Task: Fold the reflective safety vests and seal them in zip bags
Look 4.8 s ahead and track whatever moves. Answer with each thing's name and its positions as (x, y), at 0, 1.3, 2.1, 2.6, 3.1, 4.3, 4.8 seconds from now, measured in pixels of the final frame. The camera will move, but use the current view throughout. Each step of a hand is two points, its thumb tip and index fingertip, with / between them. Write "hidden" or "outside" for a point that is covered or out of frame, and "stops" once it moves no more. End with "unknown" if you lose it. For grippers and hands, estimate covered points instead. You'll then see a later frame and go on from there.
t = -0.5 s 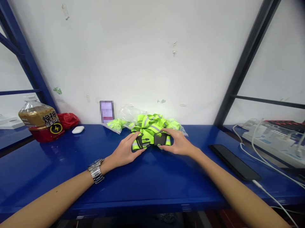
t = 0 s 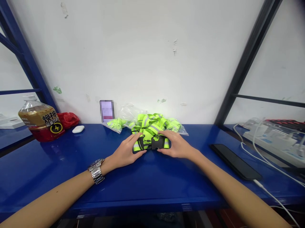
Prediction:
left hand: (144, 150)/(144, 132) (159, 160)/(163, 156) (155, 126)/(160, 125) (156, 120)/(156, 122) (154, 124)/(155, 123) (155, 130)/(150, 126) (147, 136)/(149, 134)
right hand: (159, 150)/(157, 133) (158, 142)/(159, 130) (159, 143)/(159, 130) (160, 141)/(158, 127) (156, 139)/(149, 132) (165, 131)/(166, 126) (160, 135)/(162, 127)

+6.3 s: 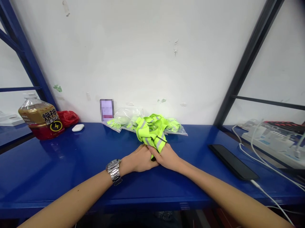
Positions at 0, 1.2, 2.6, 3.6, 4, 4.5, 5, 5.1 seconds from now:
neon yellow reflective vest: (152, 133) (150, 133) (150, 134) (149, 143) (148, 142) (150, 140) stops
left hand: (161, 162)/(162, 152) (155, 164)/(158, 148) (145, 150)/(148, 147) (144, 150)/(144, 153) (147, 162)/(147, 151) (146, 162)/(149, 152) (142, 156)/(154, 148) (145, 161)/(152, 143)
right hand: (151, 147)/(146, 140) (157, 154)/(152, 148) (152, 153)/(153, 155) (153, 150)/(150, 151) (151, 155)/(150, 147) (155, 159)/(158, 156) (161, 157)/(156, 158) (161, 156)/(156, 158)

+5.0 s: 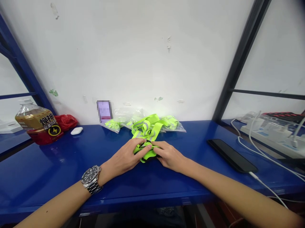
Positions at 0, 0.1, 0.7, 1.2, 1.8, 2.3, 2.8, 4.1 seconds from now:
neon yellow reflective vest: (147, 137) (146, 137) (148, 135) (150, 134) (148, 140) (148, 140) (147, 139) (143, 146)
left hand: (140, 155)/(151, 146) (144, 160)/(149, 142) (142, 155)/(147, 144) (144, 150)/(148, 142) (145, 149)/(147, 142) (144, 153)/(147, 145) (145, 154)/(143, 151) (142, 143)/(133, 153)
right hand: (159, 155)/(154, 157) (159, 154)/(154, 156) (154, 154)/(148, 150) (154, 149)/(151, 147) (152, 147)/(149, 142) (152, 151)/(149, 146) (150, 153)/(154, 153) (147, 158)/(142, 144)

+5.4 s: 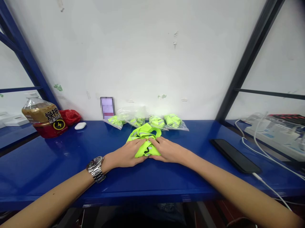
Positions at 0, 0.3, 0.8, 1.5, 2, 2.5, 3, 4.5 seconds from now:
neon yellow reflective vest: (145, 141) (147, 142) (152, 144) (149, 140) (150, 142) (151, 142) (151, 142) (153, 134)
left hand: (147, 158)/(151, 142) (148, 149)/(150, 145) (150, 138)/(146, 145) (148, 140)/(149, 139) (150, 141)/(147, 139) (151, 131)/(146, 138) (148, 132)/(147, 137) (144, 119)/(150, 123)
right hand: (150, 157)/(148, 140) (150, 151)/(154, 151) (151, 138)/(158, 146) (151, 150)/(153, 143) (152, 141)/(159, 145) (155, 132)/(155, 131) (149, 151)/(155, 140) (148, 143)/(156, 125)

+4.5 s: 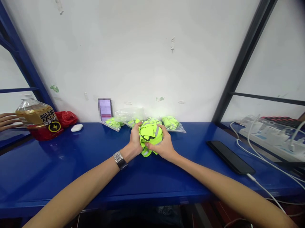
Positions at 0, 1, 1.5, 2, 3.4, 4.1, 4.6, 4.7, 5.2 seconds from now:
neon yellow reflective vest: (151, 136) (149, 133) (153, 136) (154, 137) (144, 126) (156, 134) (157, 136) (157, 136) (165, 124)
left hand: (143, 121)/(148, 125) (143, 121)/(142, 117) (151, 131)/(156, 120) (153, 126)/(158, 121) (144, 118)/(140, 116) (158, 128)/(154, 121) (156, 132)/(152, 119) (156, 133)/(154, 122) (156, 124)/(166, 134)
right hand: (146, 145)/(154, 127) (148, 141)/(156, 125) (151, 145)/(154, 127) (151, 143)/(156, 124) (155, 130)/(148, 126) (159, 128)/(154, 124) (159, 130)/(153, 126) (159, 131)/(154, 127) (162, 125)/(166, 117)

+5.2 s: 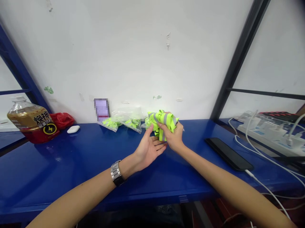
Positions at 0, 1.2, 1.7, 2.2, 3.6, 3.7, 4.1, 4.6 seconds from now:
neon yellow reflective vest: (162, 123) (151, 126) (148, 127) (153, 131) (157, 132) (158, 131) (161, 128) (166, 126)
clear plastic zip bag: (126, 113) (126, 113) (126, 113) (126, 113) (126, 113) (126, 113) (126, 114) (129, 148)
left hand: (152, 124)/(163, 133) (153, 122)/(151, 119) (152, 124)/(150, 118) (161, 134)/(158, 127) (149, 122)/(157, 124) unknown
right hand: (158, 124)/(162, 116) (154, 130)/(153, 125) (155, 127)/(153, 118) (150, 141)/(149, 125) (152, 136)/(156, 121) (154, 134)/(157, 120) (157, 131)/(162, 119) (161, 127)/(165, 119)

